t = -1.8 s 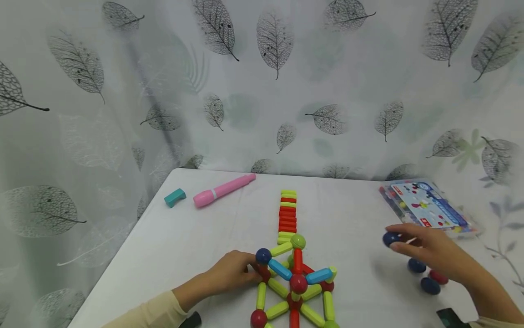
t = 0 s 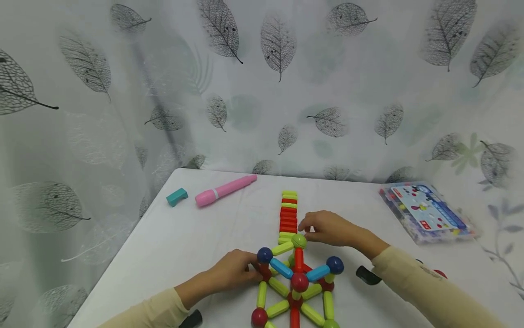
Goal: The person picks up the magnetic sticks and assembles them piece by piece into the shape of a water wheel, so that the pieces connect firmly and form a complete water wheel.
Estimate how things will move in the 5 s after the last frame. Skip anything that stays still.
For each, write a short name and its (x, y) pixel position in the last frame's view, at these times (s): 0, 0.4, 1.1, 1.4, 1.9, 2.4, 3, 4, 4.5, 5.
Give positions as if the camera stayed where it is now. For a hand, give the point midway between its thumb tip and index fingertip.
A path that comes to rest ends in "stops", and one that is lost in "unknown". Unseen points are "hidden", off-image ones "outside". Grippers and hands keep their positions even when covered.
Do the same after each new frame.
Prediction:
dark blue magnetic ball: (335, 265) (335, 265) (335, 265) (335, 265) (335, 265) (335, 265) (335, 265) (319, 243) (291, 237) (283, 236)
yellow-green magnetic stick: (287, 235) (286, 235) (295, 232) (320, 230) (318, 250) (316, 251) (316, 252) (301, 243) (279, 249) (276, 248)
left hand: (267, 275) (268, 275) (268, 275) (268, 275) (268, 275) (268, 275) (268, 273) (262, 292) (269, 321) (256, 286)
right hand: (304, 238) (296, 244) (303, 238) (323, 235) (323, 253) (320, 254) (344, 257) (338, 302) (326, 267) (341, 245)

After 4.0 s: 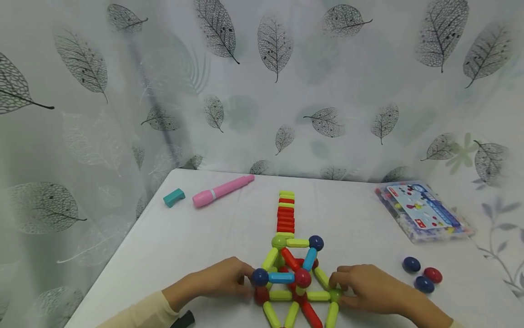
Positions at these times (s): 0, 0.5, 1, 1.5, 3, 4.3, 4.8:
dark blue magnetic ball: (316, 242) (288, 237) (281, 235) stops
yellow-green magnetic stick: (298, 242) (276, 248) stops
yellow-green magnetic stick: (285, 235) (285, 235) (285, 235) (285, 235) (315, 244) (316, 250) (316, 250)
left hand: (260, 292) (267, 320) (253, 285) (275, 264) unknown
right hand: (334, 300) (322, 266) (338, 244) (318, 242) (314, 244) (303, 226) unknown

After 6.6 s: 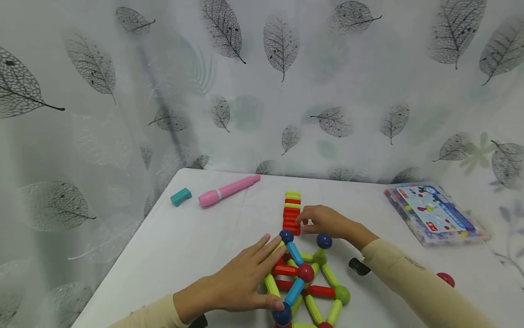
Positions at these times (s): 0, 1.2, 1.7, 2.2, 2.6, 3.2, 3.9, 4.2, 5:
red magnetic stick: (293, 231) (315, 210) (322, 235) (314, 256) stops
red magnetic stick: (292, 227) (292, 227) (292, 227) (292, 227) (292, 227) (292, 227) (290, 227) (291, 223) (305, 236)
right hand: (302, 230) (319, 215) (323, 240) (316, 257) (316, 261) (317, 227) (296, 231) (297, 228) (311, 239)

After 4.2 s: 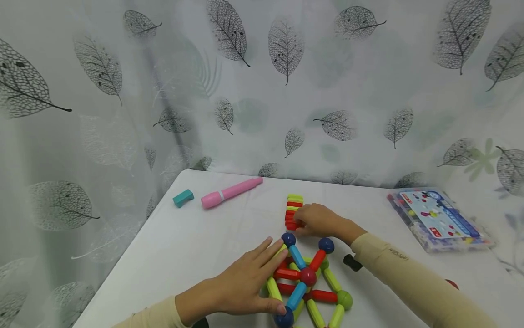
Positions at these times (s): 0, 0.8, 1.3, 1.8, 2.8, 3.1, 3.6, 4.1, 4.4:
magnetic stick-and-ball wheel structure: (304, 286) (304, 286) (304, 286) (304, 286) (305, 282) (309, 280) (313, 280) stops
dark blue magnetic ball: (288, 240) (288, 240) (288, 240) (288, 240) (278, 242) (275, 268) (287, 294) stops
yellow-green magnetic stick: (282, 250) (282, 250) (282, 250) (282, 250) (274, 263) (286, 288) (310, 303) stops
dark blue magnetic ball: (327, 245) (327, 245) (327, 245) (327, 245) (313, 234) (287, 235) (276, 250) stops
red magnetic stick: (318, 260) (318, 260) (318, 260) (318, 260) (311, 251) (300, 250) (296, 258) stops
red magnetic stick: (293, 226) (307, 239) (306, 243) (308, 243) (296, 239) (281, 251) (281, 270) stops
right hand: (299, 231) (314, 242) (312, 245) (336, 254) (335, 325) (345, 284) (333, 258) (360, 259) (352, 265)

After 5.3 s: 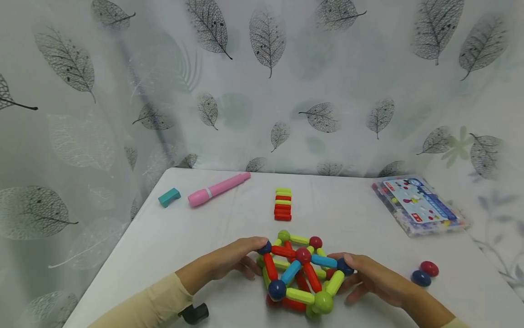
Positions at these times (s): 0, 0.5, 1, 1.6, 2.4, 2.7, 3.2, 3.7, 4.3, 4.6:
magnetic stick-and-ball wheel structure: (302, 271) (299, 257) (295, 245) stops
yellow-green magnetic stick: (300, 296) (298, 297) (292, 282) stops
dark blue magnetic ball: (264, 247) (259, 251) (255, 259) stops
red magnetic stick: (283, 251) (279, 255) (275, 261) stops
red magnetic stick: (282, 219) hidden hidden hidden hidden hidden hidden hidden (351, 197) (315, 250)

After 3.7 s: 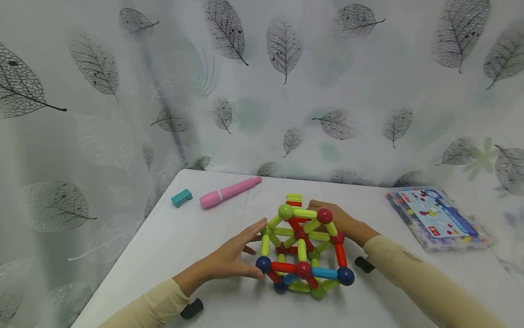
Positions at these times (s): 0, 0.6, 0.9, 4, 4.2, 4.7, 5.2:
red magnetic stick: hidden (365, 206) (325, 258) hidden (318, 263) stops
red magnetic stick: hidden hidden hidden hidden hidden (355, 213) (330, 235)
right hand: (313, 225) (364, 211) (328, 262) (303, 222) (314, 219) (353, 213) (333, 236)

